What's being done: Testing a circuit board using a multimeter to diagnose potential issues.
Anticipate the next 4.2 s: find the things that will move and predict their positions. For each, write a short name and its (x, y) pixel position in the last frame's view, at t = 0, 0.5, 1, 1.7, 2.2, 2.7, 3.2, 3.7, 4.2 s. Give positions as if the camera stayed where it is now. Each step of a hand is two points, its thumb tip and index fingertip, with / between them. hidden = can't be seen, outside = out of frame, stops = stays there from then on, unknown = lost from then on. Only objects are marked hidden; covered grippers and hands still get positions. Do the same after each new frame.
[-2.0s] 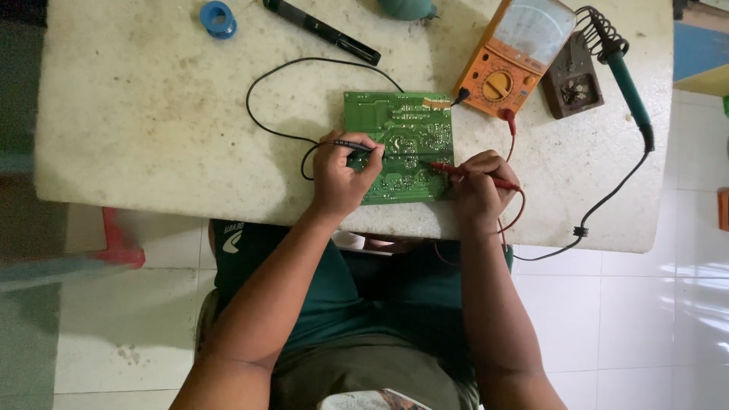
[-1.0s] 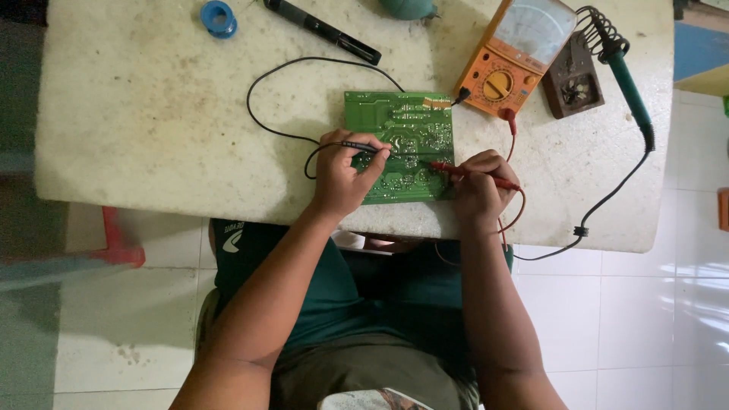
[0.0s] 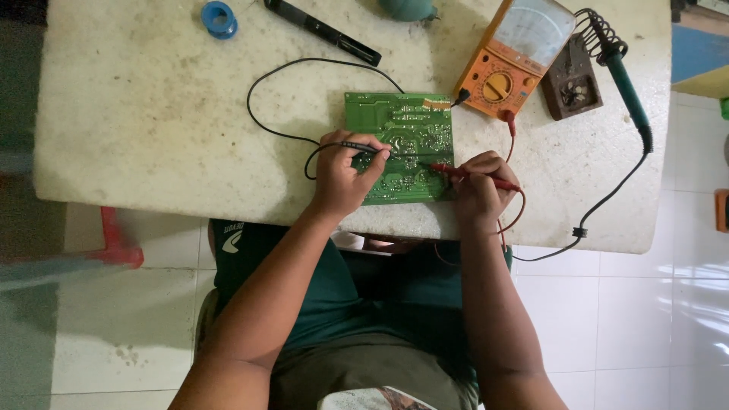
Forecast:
red multimeter probe: (473, 177) (472, 178) (479, 164) (487, 181) (486, 180) (485, 179) (481, 172) stops
right hand: (470, 177)/(469, 175) (469, 178)/(469, 174) (487, 173)/(481, 165) (471, 180)/(488, 183) (470, 179)/(486, 183) (469, 178)/(485, 180) (465, 171)/(477, 174) (459, 169)/(471, 169) (458, 169)/(470, 170)

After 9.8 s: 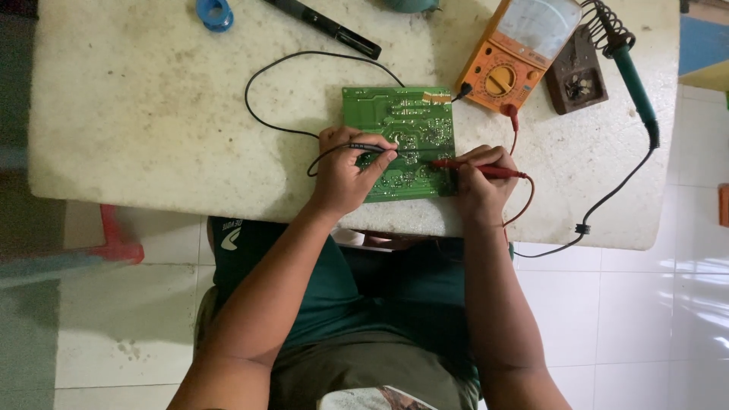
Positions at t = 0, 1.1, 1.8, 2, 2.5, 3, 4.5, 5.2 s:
right hand: (460, 167)/(474, 170) (459, 168)/(475, 169) (460, 167)/(474, 169) (460, 167)/(474, 170) (459, 167)/(473, 170) (474, 165)/(487, 170) stops

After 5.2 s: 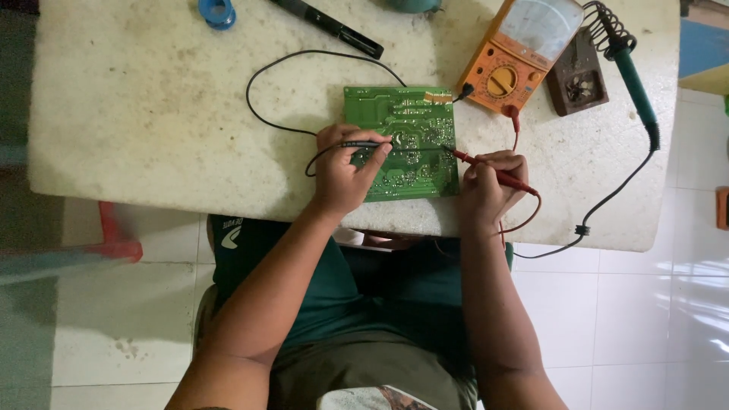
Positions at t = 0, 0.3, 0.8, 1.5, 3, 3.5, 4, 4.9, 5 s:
black multimeter probe: (363, 143) (358, 142) (361, 143) (361, 143) (360, 142) (352, 138) stops
red multimeter probe: (492, 172) (492, 172) (492, 172) (492, 173) (455, 158) stops
left hand: (387, 146)/(384, 141) (381, 138)/(378, 135) (387, 141)/(382, 139) (386, 140)/(382, 138) (385, 140)/(383, 137) (375, 136)/(372, 136) stops
right hand: (475, 167)/(488, 170) (475, 169)/(490, 170) (477, 169)/(488, 168) (476, 168)/(490, 168) (440, 156)/(451, 155) stops

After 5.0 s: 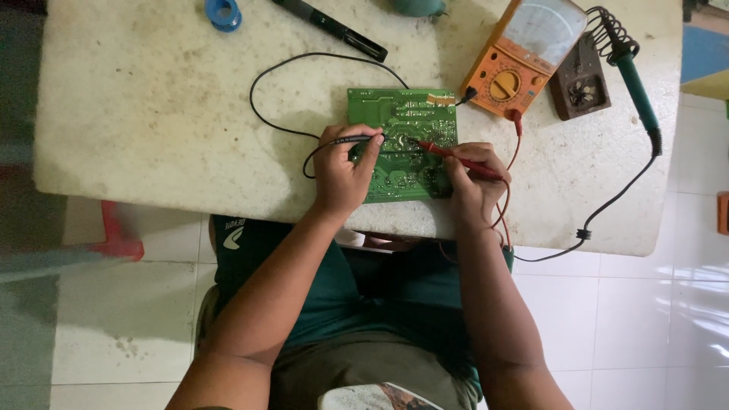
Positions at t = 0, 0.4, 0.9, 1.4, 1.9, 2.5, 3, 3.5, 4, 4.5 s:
red multimeter probe: (461, 163) (473, 166) stops
right hand: (444, 157)/(456, 158) (462, 159)/(471, 164) stops

